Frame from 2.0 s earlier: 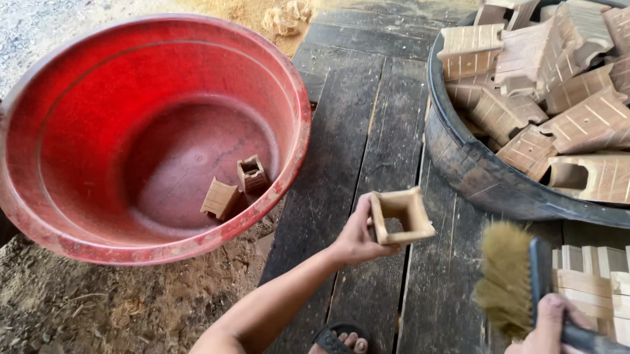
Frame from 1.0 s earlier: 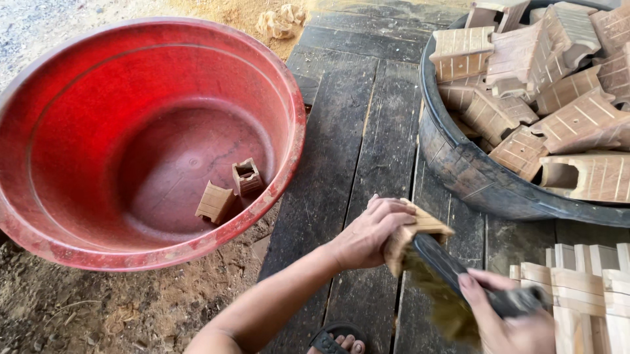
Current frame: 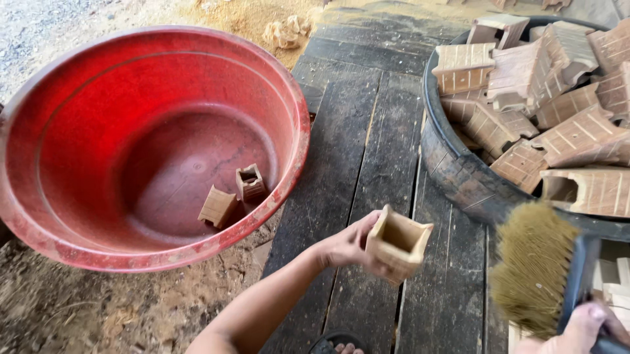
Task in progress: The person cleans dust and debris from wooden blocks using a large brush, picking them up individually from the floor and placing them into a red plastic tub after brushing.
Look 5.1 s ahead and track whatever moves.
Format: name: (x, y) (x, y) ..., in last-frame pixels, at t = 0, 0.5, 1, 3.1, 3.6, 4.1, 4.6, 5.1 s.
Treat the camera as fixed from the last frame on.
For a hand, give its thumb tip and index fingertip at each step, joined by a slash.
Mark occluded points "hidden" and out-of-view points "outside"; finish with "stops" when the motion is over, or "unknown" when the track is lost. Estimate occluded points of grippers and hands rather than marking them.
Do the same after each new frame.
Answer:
hand brush with yellow bristles: (561, 280) (476, 275) (480, 278) hidden hidden (445, 292) (422, 279) (446, 252)
hollow grooved wooden block: (398, 244) (394, 231) (385, 232) (247, 195) stops
hollow grooved wooden block: (587, 192) (587, 192) (587, 192) (610, 184) (403, 221) (364, 239) (369, 239) (393, 212)
left hand: (381, 267)/(400, 229) (376, 217)/(400, 229) (379, 224)/(396, 217) (591, 195)/(580, 163) (378, 229)/(377, 206) (355, 246)/(349, 223) (363, 228)/(360, 235) (386, 221)/(391, 212)
right hand: (570, 297)/(580, 292) (490, 288)/(495, 287) (491, 309)/(492, 286) unknown

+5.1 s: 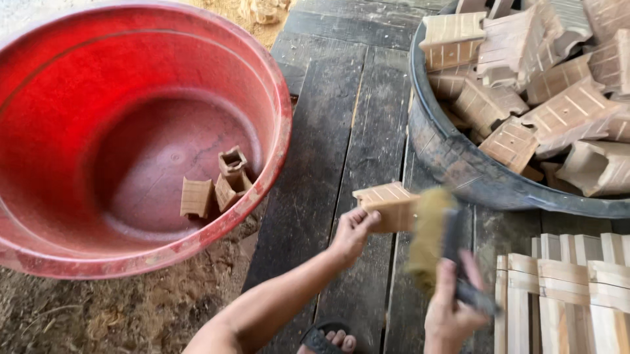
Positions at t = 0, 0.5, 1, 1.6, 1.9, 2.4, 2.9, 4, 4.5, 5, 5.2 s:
hand brush with yellow bristles: (443, 246) (455, 252) (449, 270) (457, 246) (445, 258) (474, 275) (431, 255) (485, 277) (494, 261) (476, 247) (460, 248)
hollow grooved wooden block: (387, 207) (379, 206) (373, 209) (380, 217) (376, 210) (392, 204) (395, 264) (385, 231) (400, 224) (395, 217) (401, 215)
left hand: (379, 215)/(384, 204) (371, 208)/(377, 199) (350, 204)/(364, 203) (356, 212)/(363, 215) (358, 208)/(362, 209) (374, 198)/(382, 201) (418, 234)/(395, 207) (381, 257)/(377, 205) (394, 244)/(389, 191) (392, 235)/(383, 182) (395, 238)/(392, 182)
right hand: (446, 264)/(464, 253) (469, 260)/(482, 253) (453, 281)/(462, 273) (464, 259)/(484, 251) (453, 274)/(468, 259) (488, 284)/(497, 279) (448, 260)/(452, 258) (487, 286)/(498, 278) (500, 273)/(509, 265) (486, 257)/(494, 260) (484, 269)/(492, 259)

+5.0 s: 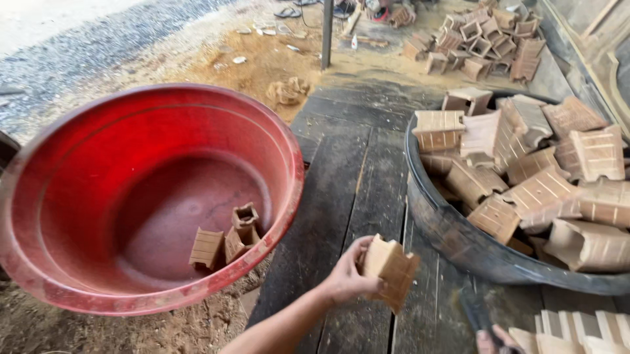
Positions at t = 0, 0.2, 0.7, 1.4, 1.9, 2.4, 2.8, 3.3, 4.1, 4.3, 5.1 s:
hand brush with yellow bristles: (472, 315) (452, 309) (458, 317) (422, 332) (469, 320) (441, 320) (460, 337) (466, 346) (480, 323) (480, 323) (448, 336)
hollow grooved wooden block: (390, 272) (395, 269) (393, 275) (398, 286) (384, 267) (382, 272) (380, 272) (386, 273) (386, 287) (382, 283) (380, 275)
left hand: (386, 288)/(380, 240) (388, 290)/(387, 240) (387, 292)/(387, 246) (379, 279)/(399, 273) (374, 261)/(379, 255) (375, 264)/(379, 258) (375, 265)/(379, 258) (385, 268)/(389, 254) (380, 271)/(392, 281) (374, 267)/(390, 276) (370, 264)/(391, 270)
right hand: (483, 325)/(491, 329) (474, 330)/(485, 323) (472, 340)/(482, 338) (434, 342)/(447, 335) (475, 345)/(470, 326) (450, 339)/(456, 327) (466, 348)/(475, 335) outside/(485, 348) (482, 348)/(488, 331) (488, 344)/(496, 327) (466, 353)/(473, 338)

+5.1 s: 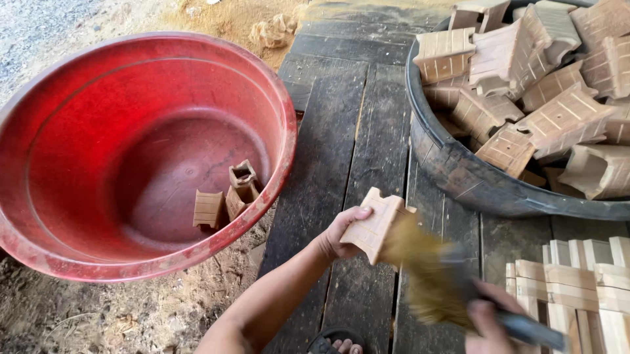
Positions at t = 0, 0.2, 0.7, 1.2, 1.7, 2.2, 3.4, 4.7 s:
hand brush with yellow bristles: (448, 280) (463, 272) (460, 280) (453, 288) (448, 290) (440, 289) (435, 290) (456, 284)
hollow grooved wooden block: (378, 226) (370, 224) (369, 224) (378, 247) stops
left hand: (367, 215)/(389, 220) (358, 211)/(379, 211) (354, 210)/(379, 209) (366, 228)/(391, 232) (369, 229)/(390, 236) (369, 230)/(391, 236) (368, 227)/(388, 235) (365, 223)/(388, 231)
right hand: (467, 295)/(474, 281) (479, 294)/(483, 284) (476, 287)/(485, 284) (471, 297)/(480, 293) (463, 296)/(470, 293) (455, 295)/(462, 292) (454, 299)/(458, 294) (476, 295)/(487, 294)

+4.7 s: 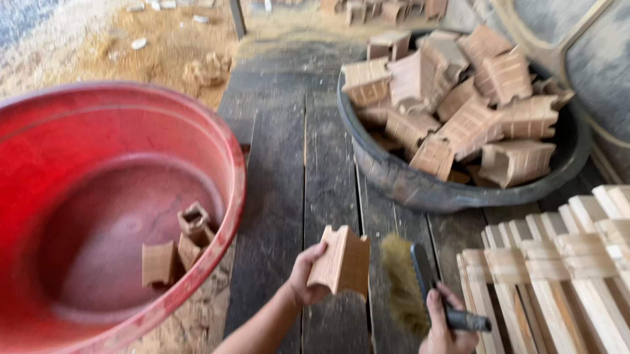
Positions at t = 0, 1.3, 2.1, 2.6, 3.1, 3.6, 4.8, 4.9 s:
hand brush with yellow bristles: (415, 283) (412, 269) (417, 284) (421, 282) (424, 283) (420, 284) (386, 284) (397, 284)
hollow grooved wooden block: (341, 262) (338, 242) (341, 261) (344, 260) (344, 261) (344, 263) (346, 257) (338, 262)
left hand: (324, 242)/(347, 245) (331, 242)/(347, 241) (328, 247)/(346, 245) (327, 248)/(346, 247) (330, 246)/(348, 247) (328, 247)/(347, 248) (339, 247)/(342, 235) (335, 252)/(341, 235)
right hand: (433, 290)/(442, 286) (437, 291)/(443, 288) (439, 296)/(444, 293) (445, 292)/(449, 289) (453, 297)/(455, 291) (447, 294)/(451, 289) (395, 298)/(403, 291) (420, 293)/(429, 282)

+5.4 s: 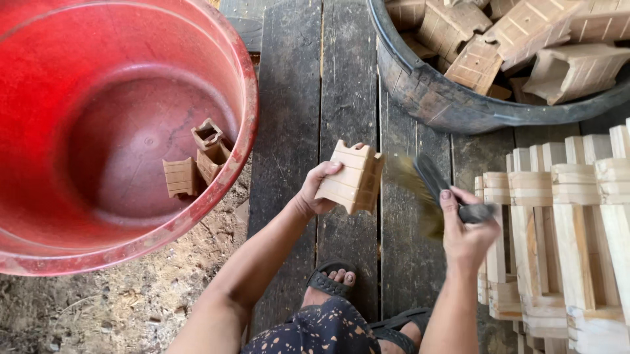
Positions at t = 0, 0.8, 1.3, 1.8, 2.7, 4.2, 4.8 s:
hand brush with yellow bristles: (428, 192) (407, 204) (443, 189) (424, 194) (406, 194) (480, 218) (444, 189)
hollow grooved wooden block: (350, 178) (365, 179) (351, 172) (350, 165) (366, 166) (351, 151) (362, 171)
left hand: (343, 159)/(369, 149) (366, 170)/(358, 150) (343, 169)/(360, 157) (331, 142)/(355, 151) (348, 144)/(357, 148) (328, 136)/(351, 138) (350, 161)/(360, 125)
right hand: (436, 195)/(444, 192) (418, 212)/(426, 205) (454, 199)/(461, 192) (430, 209)/(441, 204) (416, 198)/(422, 195) (502, 226)/(515, 238) (476, 203)/(481, 201)

